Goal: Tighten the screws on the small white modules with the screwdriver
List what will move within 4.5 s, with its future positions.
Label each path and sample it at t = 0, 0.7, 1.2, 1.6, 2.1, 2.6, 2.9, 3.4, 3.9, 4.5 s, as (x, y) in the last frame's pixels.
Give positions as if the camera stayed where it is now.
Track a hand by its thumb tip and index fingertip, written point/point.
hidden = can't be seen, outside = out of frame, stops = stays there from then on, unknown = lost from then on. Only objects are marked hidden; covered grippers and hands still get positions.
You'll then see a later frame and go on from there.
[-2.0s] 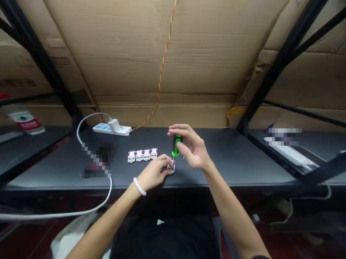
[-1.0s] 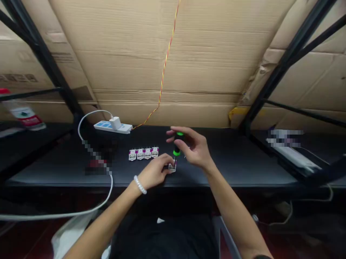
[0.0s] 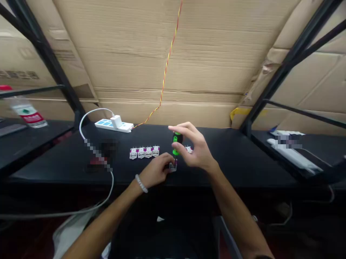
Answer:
right hand: (174, 143)/(167, 129) (176, 143)/(175, 132) (178, 142)/(174, 126) (177, 140)/(176, 131) (182, 141)/(176, 128) (182, 141)/(174, 127) (178, 142)/(175, 132) (181, 143)/(175, 128) (183, 143)/(173, 128) (181, 142)/(176, 133)

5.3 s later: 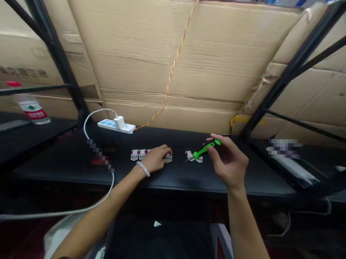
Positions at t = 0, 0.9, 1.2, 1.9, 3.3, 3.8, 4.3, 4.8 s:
green and black screwdriver: (201, 152) (207, 151) (209, 152) (215, 150) (235, 149) stops
small white and purple module: (168, 157) (163, 155) (163, 155) hidden (168, 150) stops
small white and purple module: (199, 158) (199, 158) (199, 158) (199, 158) (173, 169) stops
small white and purple module: (134, 155) (135, 155) (135, 154) hidden (142, 151) stops
small white and purple module: (142, 154) (143, 153) (143, 152) hidden (148, 150) stops
small white and purple module: (149, 154) (149, 154) (151, 153) hidden (155, 150) stops
small white and purple module: (157, 154) (157, 154) (157, 153) hidden (162, 149) stops
left hand: (165, 161)/(171, 158) (155, 165)/(152, 147) (166, 169)/(160, 151) unknown
right hand: (206, 147)/(208, 136) (212, 148)/(215, 136) (214, 148)/(217, 136) (220, 147)/(223, 135) (242, 144)/(250, 132) (242, 144)/(250, 133) (240, 144)/(247, 132) (238, 145)/(246, 132)

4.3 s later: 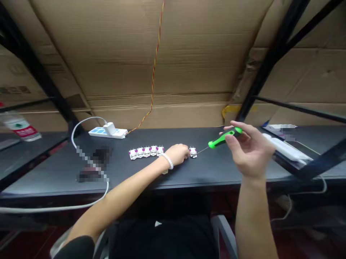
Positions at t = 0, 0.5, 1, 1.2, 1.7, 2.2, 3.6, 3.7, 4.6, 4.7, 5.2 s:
green and black screwdriver: (218, 141) (218, 141) (218, 141) (218, 141) (219, 141) (228, 146) (180, 168) (182, 170) (174, 168) stops
left hand: (184, 157)/(188, 159) (183, 156)/(188, 160) (183, 157)/(187, 162) (183, 158)/(187, 162) (181, 157)/(188, 160) (170, 150)/(175, 154) (161, 158)/(164, 163) (161, 158)/(164, 161) (165, 159)/(163, 161) (164, 159)/(163, 162) (164, 161)/(163, 165)
right hand: (224, 136)/(230, 123) (222, 137)/(228, 123) (223, 136)/(229, 123) (223, 136)/(228, 123) (224, 136)/(229, 123) (237, 136)/(234, 122) (167, 163)/(162, 162) (168, 163)/(163, 163) (168, 161)/(163, 161) (167, 162)/(163, 161) (168, 166)/(163, 166)

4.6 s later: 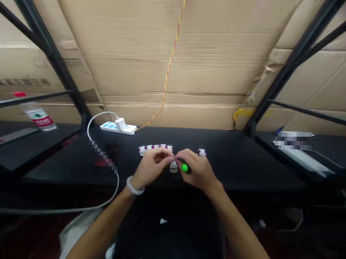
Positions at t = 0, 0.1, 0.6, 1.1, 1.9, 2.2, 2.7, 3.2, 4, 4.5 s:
green and black screwdriver: (185, 168) (185, 167) (184, 167) (183, 170) (182, 171) (182, 171) (184, 171) (203, 153) (194, 151) (182, 148)
left hand: (177, 158)/(175, 160) (176, 158)/(174, 160) (174, 160)/(173, 164) (173, 164)/(172, 168) (170, 166)/(172, 170) (171, 165)/(173, 170) (174, 168)/(175, 170) (175, 169)/(177, 171) stops
right hand: (179, 160)/(175, 160) (179, 161)/(174, 160) (178, 165)/(173, 164) (178, 170)/(173, 170) (177, 170)/(172, 172) (178, 170)/(172, 172) (178, 171)/(175, 173) (211, 147)/(208, 142) (192, 144)/(194, 135) (177, 145)/(178, 130)

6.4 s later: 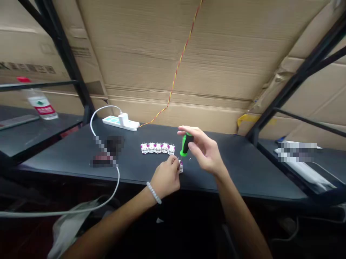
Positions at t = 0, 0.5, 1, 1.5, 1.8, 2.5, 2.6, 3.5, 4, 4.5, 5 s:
right hand: (186, 144)/(181, 128) (184, 146)/(181, 132) (184, 147)/(181, 132) (187, 146)/(181, 130) (184, 147)/(180, 131) (186, 147)/(181, 134) (190, 146)/(181, 129) (188, 147)/(180, 134) (189, 147)/(180, 133) (182, 147)/(179, 136) (183, 149)/(179, 136)

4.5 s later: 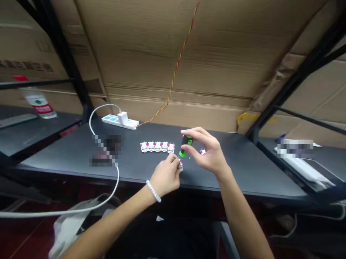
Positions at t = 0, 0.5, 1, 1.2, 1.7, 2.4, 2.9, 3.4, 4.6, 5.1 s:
green and black screwdriver: (184, 149) (185, 149) (185, 150) (186, 150) (185, 149) (184, 149) (192, 146) (245, 148) (252, 150) (253, 151)
left hand: (178, 170)/(180, 169) (177, 170)/(179, 170) (175, 170)/(180, 171) (175, 170)/(179, 172) (175, 170)/(179, 171) (175, 170)/(179, 172) (175, 169)/(178, 170) (186, 156)/(189, 158) (185, 154)/(188, 158) (184, 157)/(189, 162)
right hand: (183, 146)/(179, 134) (183, 148)/(179, 135) (185, 148)/(181, 135) (185, 148)/(181, 134) (183, 147)/(179, 134) (181, 142)/(178, 135) (194, 139)/(194, 128) (257, 140)/(269, 130) (263, 142)/(276, 132) (262, 143)/(274, 133)

